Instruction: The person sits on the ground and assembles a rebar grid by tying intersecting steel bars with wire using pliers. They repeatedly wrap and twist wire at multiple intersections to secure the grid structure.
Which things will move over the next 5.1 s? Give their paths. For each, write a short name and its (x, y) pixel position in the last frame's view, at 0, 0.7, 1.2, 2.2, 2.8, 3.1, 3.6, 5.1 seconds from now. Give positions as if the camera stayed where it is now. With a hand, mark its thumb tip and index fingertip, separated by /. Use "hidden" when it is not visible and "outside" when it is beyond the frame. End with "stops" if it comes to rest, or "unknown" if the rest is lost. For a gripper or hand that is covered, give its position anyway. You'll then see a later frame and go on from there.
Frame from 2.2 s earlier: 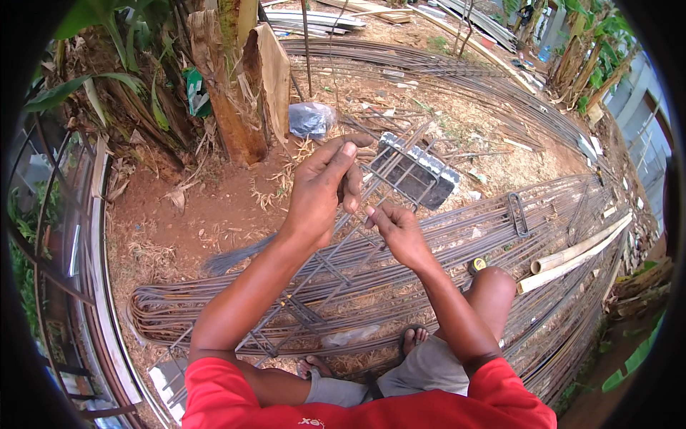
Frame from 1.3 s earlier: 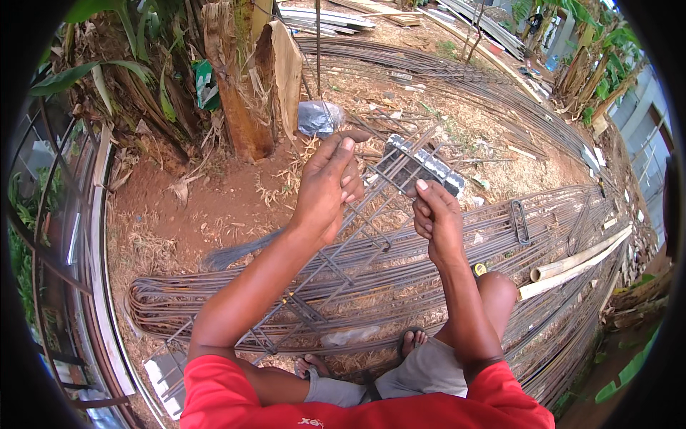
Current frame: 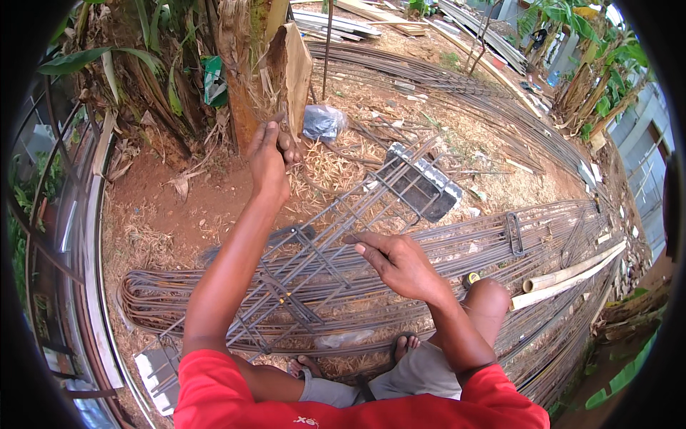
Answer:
thin tie wire: (316, 188) (346, 186) (364, 194) (378, 183) (361, 223) (337, 205) (331, 181) (380, 204)
left hand: (271, 124)/(283, 117) (317, 129)/(330, 121) (352, 149)/(364, 146) (347, 147)/(359, 146) (353, 154)/(366, 154) (309, 136)/(321, 134) (276, 114)/(285, 102) (368, 156)/(380, 141)
right hand: (366, 243)/(363, 236) (375, 221)/(365, 234) (372, 212)/(364, 217) (419, 212)/(400, 222) (364, 247)/(364, 257) (384, 246)/(368, 243) (389, 222)/(372, 223) (388, 226)/(376, 240)

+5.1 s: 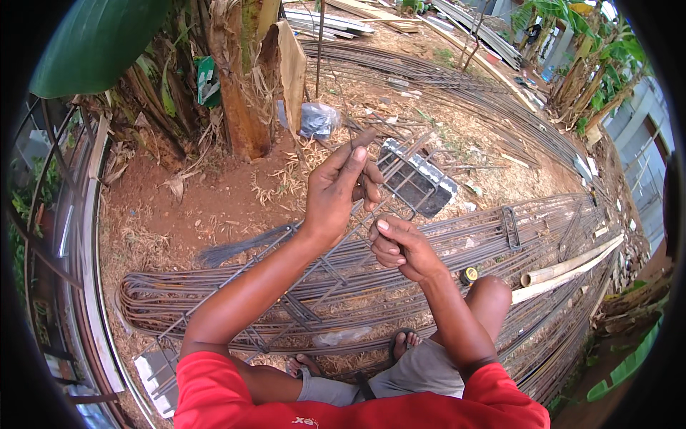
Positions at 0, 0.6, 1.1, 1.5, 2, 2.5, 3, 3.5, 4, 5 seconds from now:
thin tie wire: (373, 198) (386, 199) (363, 162) (373, 190) (379, 188) (360, 208) (362, 212) (377, 192) (345, 198) (332, 190)
left hand: (360, 150)/(372, 135) (367, 159)/(385, 146) (366, 159)/(379, 155) (373, 178)/(384, 177) (364, 173)/(376, 171) (361, 168)/(372, 169) (362, 169)/(374, 171) (360, 169)/(372, 170) (327, 142)/(341, 137) (270, 129)/(280, 125)
right hand: (382, 221)/(370, 236) (398, 210)/(386, 222) (395, 205)/(383, 216) (377, 215)/(369, 223) (391, 207)/(380, 216) (376, 226)/(366, 234) (365, 231)/(360, 238) (384, 208)/(374, 218) (355, 251)/(346, 251) (427, 259)/(415, 258)

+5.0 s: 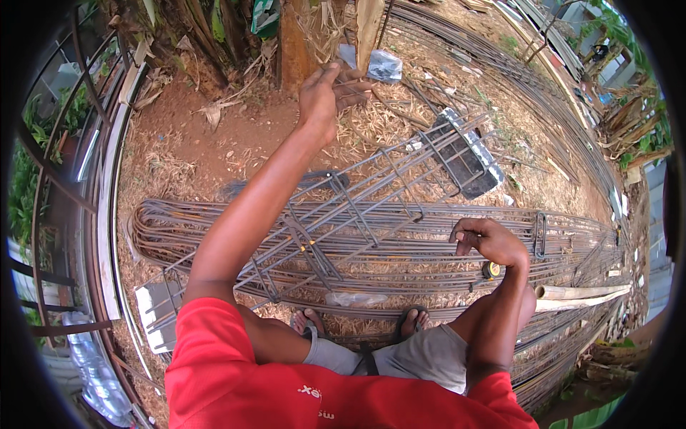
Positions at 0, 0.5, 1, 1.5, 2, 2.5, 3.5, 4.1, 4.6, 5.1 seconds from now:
thin tie wire: (391, 145) (398, 144) (409, 134) (418, 136) (435, 142) (448, 160) (423, 169) (373, 140) (288, 97) (333, 92)
left hand: (335, 64)/(346, 64) (341, 73)/(349, 69) (376, 112)/(383, 106) (384, 93)/(395, 96) (386, 89)/(397, 96) (421, 128)/(429, 134) (421, 139)/(419, 147) (357, 81)/(364, 93) (268, 56)/(277, 74) (330, 80)/(328, 85)
right hand: (468, 243)/(457, 238) (478, 230)/(471, 232) (507, 197)/(506, 174) (459, 185)/(454, 177) (486, 190)/(483, 184) (468, 199)/(470, 185) (432, 194)/(422, 186) (392, 177)/(385, 164) (318, 249)/(334, 236) (314, 264)/(326, 247)

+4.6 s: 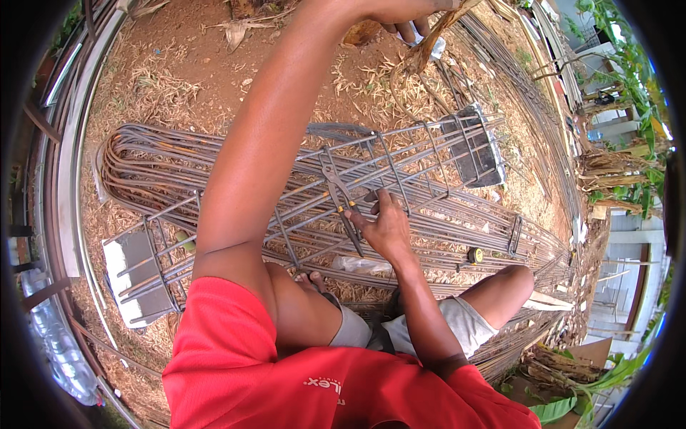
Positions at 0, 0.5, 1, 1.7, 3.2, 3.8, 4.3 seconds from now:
thin tie wire: (442, 54) (456, 66) (475, 219) (501, 212) (514, 223) (501, 195) (510, 174)
pliers with black and yellow handles: (346, 206) (344, 204) (495, 165) (507, 167) (523, 187) (508, 162) (480, 159)
left hand: (455, 6)/(431, 21) (467, 56)/(446, 54) (471, 97)/(449, 91) (438, 196)/(441, 140) (449, 190)/(450, 142) (458, 185)/(449, 141) (449, 85)/(427, 72)
right hand: (358, 212)/(375, 200) (343, 226)/(356, 209) (485, 179)/(487, 172) (503, 177)/(499, 171) (518, 195)/(517, 191) (503, 173)/(504, 168) (515, 157)/(510, 156)

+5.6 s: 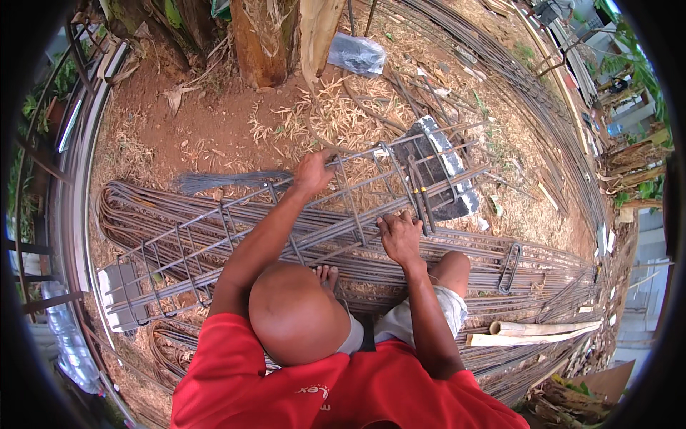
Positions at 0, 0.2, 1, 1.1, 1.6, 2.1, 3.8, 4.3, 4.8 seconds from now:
thin tie wire: (394, 227) (396, 227) (399, 229) (397, 228) (358, 192) (335, 168) (343, 163) (341, 162) (337, 166)
left hand: (334, 167)/(331, 155) (332, 170)/(329, 162) (331, 173)/(328, 163) (332, 171)/(330, 160) (330, 161)/(329, 157) (334, 152)/(329, 151) (334, 173)/(328, 168) (332, 157)/(328, 157) (328, 157)/(328, 157)
right hand: (383, 219)/(388, 222) (387, 222)/(390, 225) (398, 230)/(396, 217) (396, 231)/(392, 219) (360, 192)/(358, 191) (334, 168)/(341, 174) (340, 160)/(349, 167) (338, 161)/(347, 169) (335, 171)/(344, 173)

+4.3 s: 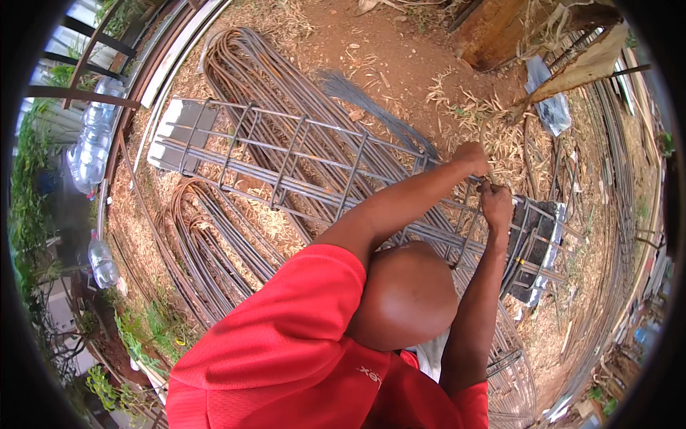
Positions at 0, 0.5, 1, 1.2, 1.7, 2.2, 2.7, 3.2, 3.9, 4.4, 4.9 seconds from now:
thin tie wire: (482, 180) (479, 182) (477, 180) (479, 177) (490, 172) (485, 168) (492, 174) (486, 178) (475, 159) (477, 158) (475, 174)
left hand: (478, 169)/(473, 165) (479, 169)/(476, 166) (480, 171)/(477, 167) (483, 171)/(479, 168) (485, 171)/(482, 168) (483, 178)/(480, 173) (481, 172)/(479, 166) (482, 168)/(480, 166) (475, 156)/(476, 165) (474, 146)/(476, 157) (468, 191)/(469, 172)
right hand: (485, 181)/(483, 191) (477, 186)/(480, 193) (477, 185)/(482, 191) (476, 185)/(480, 191) (498, 177)/(498, 175) (489, 164)/(492, 160) (499, 184)/(499, 180) (491, 183)/(492, 185) (485, 171)/(486, 169) stops

